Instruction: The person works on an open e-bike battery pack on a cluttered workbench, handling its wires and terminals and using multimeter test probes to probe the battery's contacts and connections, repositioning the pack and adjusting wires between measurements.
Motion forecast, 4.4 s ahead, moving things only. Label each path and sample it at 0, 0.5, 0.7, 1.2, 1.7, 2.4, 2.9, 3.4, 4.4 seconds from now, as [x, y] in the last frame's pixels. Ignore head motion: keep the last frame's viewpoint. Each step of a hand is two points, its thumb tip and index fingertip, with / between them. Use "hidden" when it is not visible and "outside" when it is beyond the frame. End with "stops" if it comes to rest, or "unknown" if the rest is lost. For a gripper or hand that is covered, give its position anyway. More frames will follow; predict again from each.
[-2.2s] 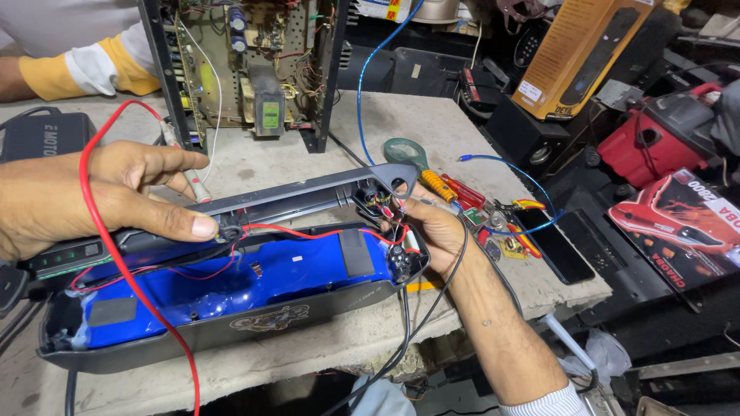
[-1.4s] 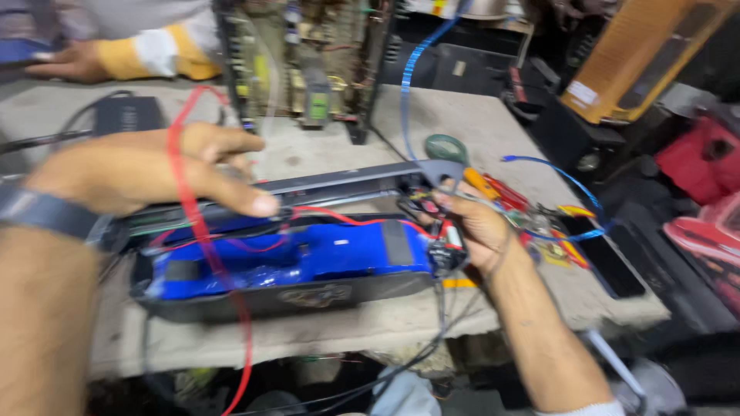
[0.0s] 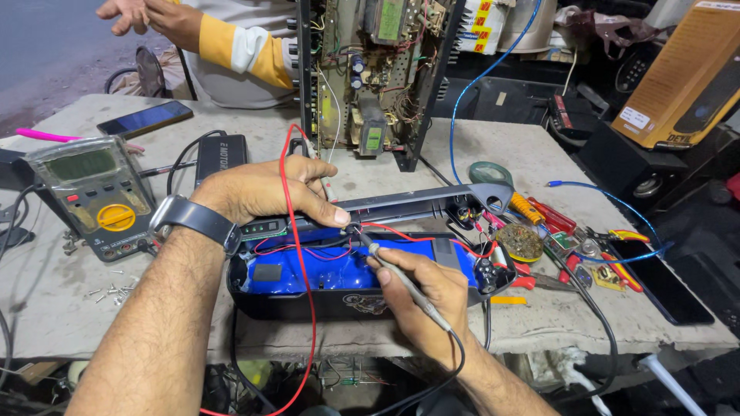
multimeter probe with black lead: [410, 289] [412, 264] [419, 250] [400, 277] [382, 280] [379, 289] [386, 291] [407, 272] [402, 281]
left hand: [341, 223]/[328, 172] [342, 224]/[330, 172] [343, 225]/[332, 171] [345, 219]/[336, 161] [345, 219]/[337, 161] [337, 223]/[330, 169] [338, 226]/[330, 171] [339, 227]/[333, 169] [341, 242]/[335, 167]
right hand: [382, 272]/[381, 249] [388, 257]/[378, 240] [396, 248]/[383, 233] [375, 266]/[375, 239] [365, 267]/[364, 245] [365, 272]/[369, 252] [366, 272]/[368, 251] [381, 257]/[375, 237] [379, 267]/[379, 248]

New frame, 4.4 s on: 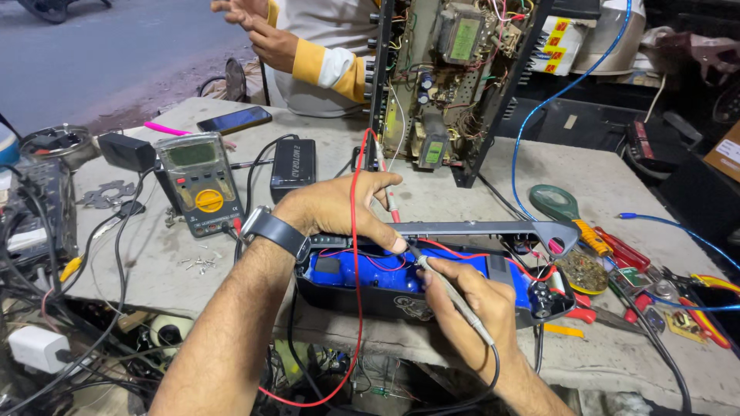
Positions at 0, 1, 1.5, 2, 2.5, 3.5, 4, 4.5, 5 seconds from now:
open battery pack with blue cells: [410, 283] [406, 283] [406, 283] [405, 287] [405, 283] [363, 284] [375, 294] [374, 298] [386, 293]
dark gray battery case lid: [434, 231] [434, 228] [431, 228] [430, 229] [433, 228] [385, 239] [385, 239] [380, 242] [392, 244]
multimeter probe with black lead: [453, 296] [448, 299] [447, 300] [444, 303] [445, 303] [432, 313] [575, 398] [674, 346] [671, 337]
left hand: [397, 250]/[396, 178] [395, 247]/[394, 176] [396, 247]/[395, 177] [391, 250]/[393, 183] [394, 249]/[395, 181] [336, 254]/[360, 188] [332, 256]/[357, 190] [323, 261]/[346, 194] [347, 261]/[369, 191]
right hand: [432, 279]/[433, 260] [421, 277]/[429, 261] [420, 274]/[427, 260] [422, 279]/[430, 266] [419, 277]/[427, 261] [409, 300]/[429, 274] [555, 401]/[582, 374] [659, 319]/[675, 303] [650, 314]/[664, 300]

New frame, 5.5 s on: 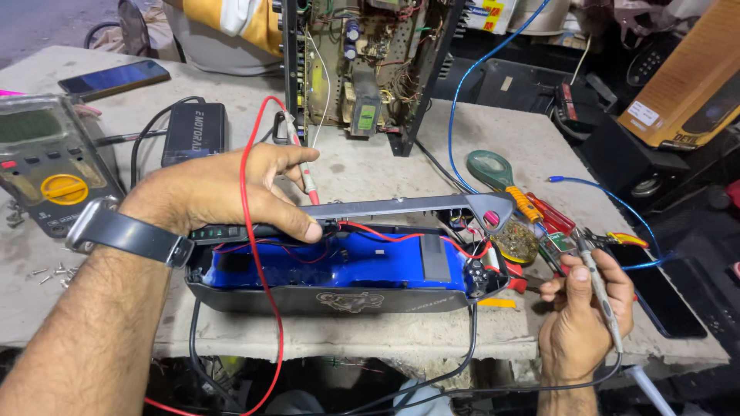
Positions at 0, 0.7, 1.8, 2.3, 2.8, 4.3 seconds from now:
open battery pack with blue cells: [341, 272] [318, 274] [320, 277] [331, 281] [331, 276] [340, 272]
dark gray battery case lid: [347, 211] [327, 214] [328, 212] [338, 221] [356, 200] [330, 195]
multimeter probe with black lead: [599, 289] [612, 212] [331, 105] [323, 169] [343, 145] [334, 205]
multimeter probe with red lead: [302, 164] [302, 164] [346, 112] [339, 118] [328, 128] [371, 166]
left hand: [310, 238]/[311, 157] [295, 238]/[292, 160] [290, 236]/[300, 165] [306, 243]/[317, 178] [321, 211]/[312, 196] [324, 178]/[308, 173]
right hand: [581, 267]/[597, 254] [569, 175]/[568, 143] [347, 112]/[365, 91] [342, 139]/[342, 139] [329, 160]/[345, 62] [353, 190]/[381, 162]

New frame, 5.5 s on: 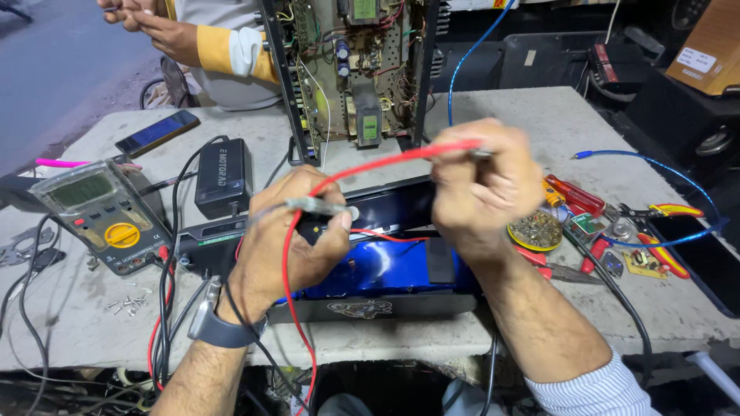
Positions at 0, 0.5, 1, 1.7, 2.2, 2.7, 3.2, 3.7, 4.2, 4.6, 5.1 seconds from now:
dark gray battery case lid: [364, 208] [396, 199] [352, 216] [343, 211] [341, 206] [343, 207] [331, 220] [331, 227] [345, 263] [345, 273] [342, 273]
multimeter probe with black lead: [318, 207] [426, 270] [274, 195] [264, 216] [272, 220] [257, 197] [262, 195] [248, 210] [217, 298] [273, 282] [286, 219]
multimeter probe with red lead: [483, 156] [496, 263] [620, 179] [518, 181] [512, 184] [568, 182] [448, 300] [349, 263] [436, 300] [452, 319] [450, 313]
left hand: [348, 215]/[338, 203] [398, 243]/[400, 224] [315, 192]/[302, 182] [323, 213]/[308, 213] [316, 217]/[302, 213] [298, 196]/[281, 194] [289, 194]/[270, 196] [281, 209]/[267, 210] [263, 285]/[251, 275] [308, 283]/[298, 269] [319, 244]/[278, 202]
right hand: [447, 135]/[459, 134] [460, 239]/[489, 189] [635, 151]/[627, 144] [498, 167]/[479, 167] [489, 169]/[474, 172] [554, 162]/[546, 143] [413, 247]/[404, 227] [339, 247]/[347, 238] [426, 286]/[415, 249] [438, 299]/[425, 263] [438, 297]/[424, 261]

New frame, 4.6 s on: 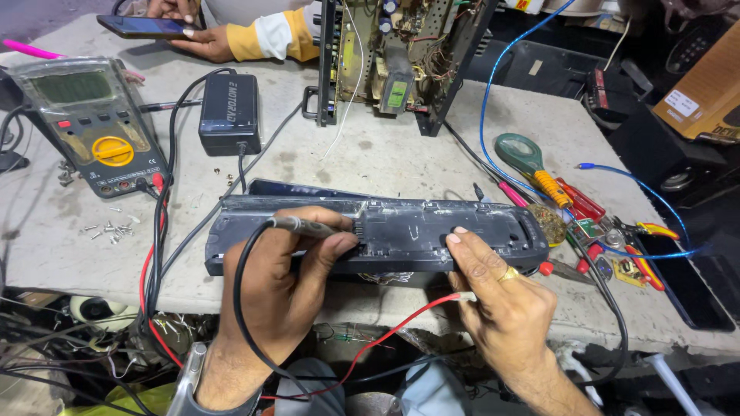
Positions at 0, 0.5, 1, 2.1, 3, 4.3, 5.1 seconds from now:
dark gray battery case lid: [376, 233] [373, 233] [385, 201] [384, 183] [382, 182] [390, 183] [392, 183]
multimeter probe with black lead: [310, 228] [336, 164] [363, 114] [363, 115] [359, 118] [369, 113] [368, 113]
multimeter probe with red lead: [468, 296] [467, 290] [468, 210] [587, 218] [527, 256] [473, 225] [638, 306]
left hand: [348, 235]/[338, 220] [367, 197]/[331, 144] [374, 153]/[376, 142] [360, 199]/[356, 163] [360, 198]/[355, 178] [372, 197]/[351, 186] [375, 200]/[346, 186]
right hand: [452, 275]/[454, 237] [453, 274]/[453, 235] [453, 221]/[453, 189] [695, 228]/[581, 206] [499, 234]/[507, 223] [502, 214]/[498, 199] [696, 344]/[616, 250]

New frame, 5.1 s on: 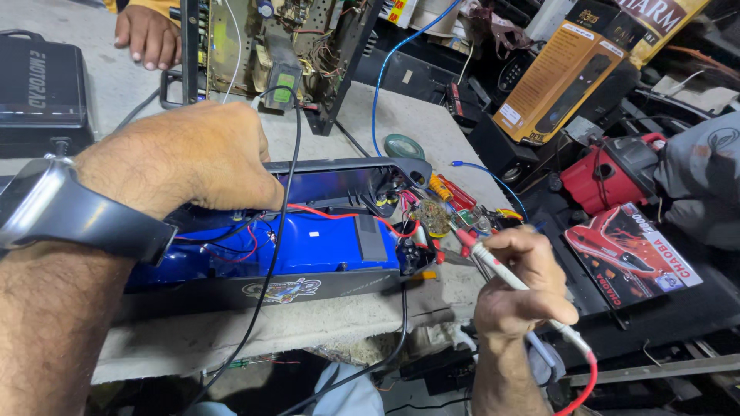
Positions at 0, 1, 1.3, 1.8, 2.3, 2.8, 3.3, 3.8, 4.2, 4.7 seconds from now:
multimeter probe with red lead: [515, 281] [428, 252] [431, 245] [432, 247] [418, 251] [420, 260] [420, 256] [419, 255] [419, 249] [418, 258]
left hand: [270, 204]/[232, 189] [266, 202]/[228, 190] [271, 194]/[249, 168] [271, 196]/[243, 166] [260, 205]/[242, 181] [262, 208]/[239, 182] [263, 207]/[243, 181] [262, 202]/[240, 179] [266, 193]/[230, 178] [261, 197]/[237, 182]
right hand: [557, 305]/[493, 236] [402, 228]/[410, 216] [402, 216]/[408, 208] [402, 215]/[409, 209] [394, 226]/[402, 215] [395, 228]/[405, 219] [393, 227]/[404, 217] [393, 225]/[404, 216] [394, 221]/[406, 211] [398, 229]/[407, 221]

